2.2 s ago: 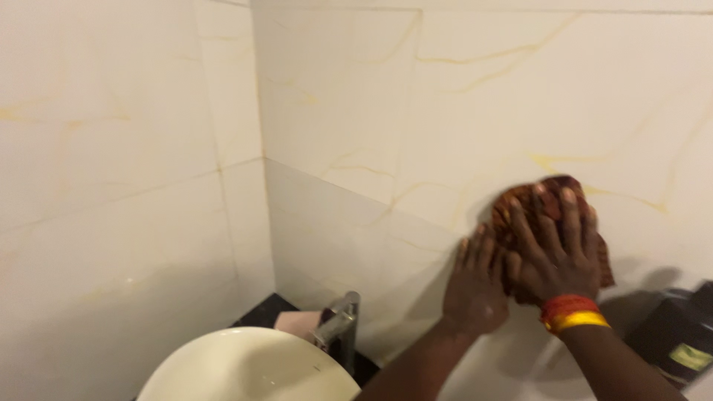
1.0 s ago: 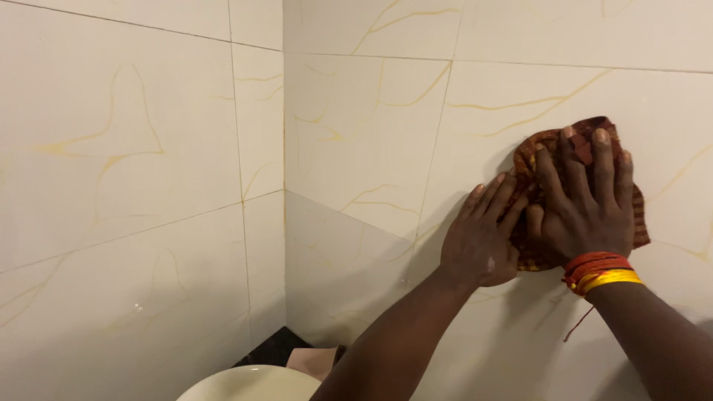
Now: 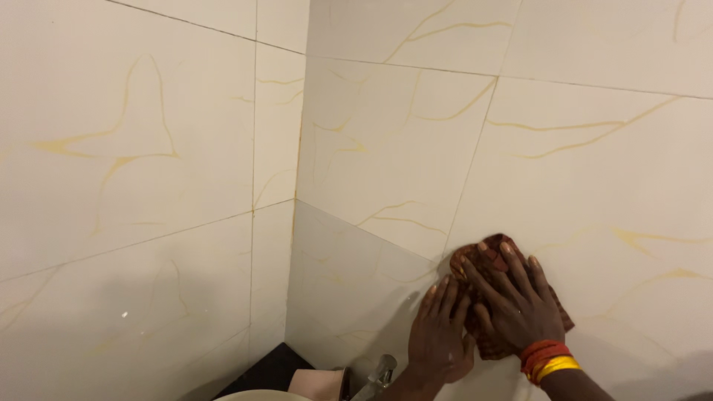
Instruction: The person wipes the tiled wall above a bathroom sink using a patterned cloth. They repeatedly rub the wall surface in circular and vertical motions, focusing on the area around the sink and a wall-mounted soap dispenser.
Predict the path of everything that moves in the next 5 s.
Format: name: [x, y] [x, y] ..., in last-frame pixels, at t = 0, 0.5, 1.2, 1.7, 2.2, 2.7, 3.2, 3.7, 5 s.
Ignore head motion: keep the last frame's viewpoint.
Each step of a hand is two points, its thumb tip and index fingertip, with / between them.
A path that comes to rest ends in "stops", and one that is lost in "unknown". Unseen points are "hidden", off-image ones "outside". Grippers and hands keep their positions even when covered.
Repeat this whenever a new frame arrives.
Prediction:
brown patterned cloth: [505, 292] [494, 234] [456, 307] [518, 191] [526, 215] [530, 236] [510, 291] [472, 370] outside
left hand: [474, 333]/[463, 290] [463, 286]/[449, 240] [446, 346]/[427, 310] [487, 244]/[478, 193] [528, 252]/[504, 200] [545, 293]/[500, 227] [544, 341]/[488, 285] outside/[480, 377] outside
right hand: [475, 300]/[467, 257] [462, 246]/[456, 203] [442, 320]/[437, 281] [496, 206]/[502, 158] [522, 237]/[520, 183] [551, 265]/[551, 204] [530, 311]/[527, 261] outside/[478, 377] outside

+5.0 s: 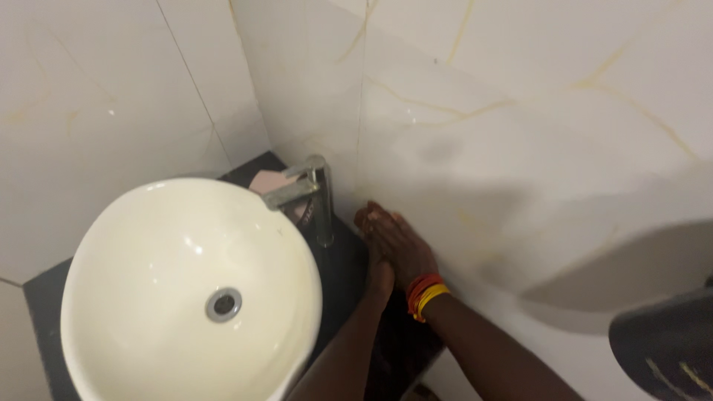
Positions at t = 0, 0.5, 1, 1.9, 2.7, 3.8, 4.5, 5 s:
brown patterned cloth: [373, 221] [360, 211] [366, 216] [433, 291] [347, 192] [376, 209] outside [430, 190]
left hand: [376, 235]/[379, 217] [372, 235]/[375, 228] [373, 235]/[379, 225] [443, 298]/[454, 291] [366, 203]/[370, 190] [391, 194]/[378, 178] outside [439, 222]/[417, 181]
right hand: [389, 258]/[369, 226] [370, 240]/[354, 213] [377, 239]/[366, 213] [447, 341]/[435, 298] [361, 207]/[344, 177] [387, 232]/[370, 201] outside [435, 236]/[423, 179]

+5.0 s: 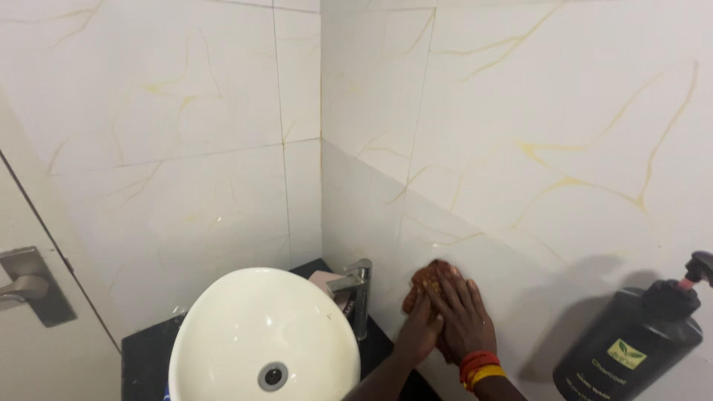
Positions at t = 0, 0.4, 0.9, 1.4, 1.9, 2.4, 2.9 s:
brown patterned cloth: [435, 292] [438, 331] outside outside outside outside outside
left hand: [441, 316]/[426, 286] [443, 381]/[423, 342] outside/[399, 392] outside outside outside outside
right hand: [438, 324]/[429, 282] [441, 377]/[435, 327] outside/[416, 389] outside outside outside outside

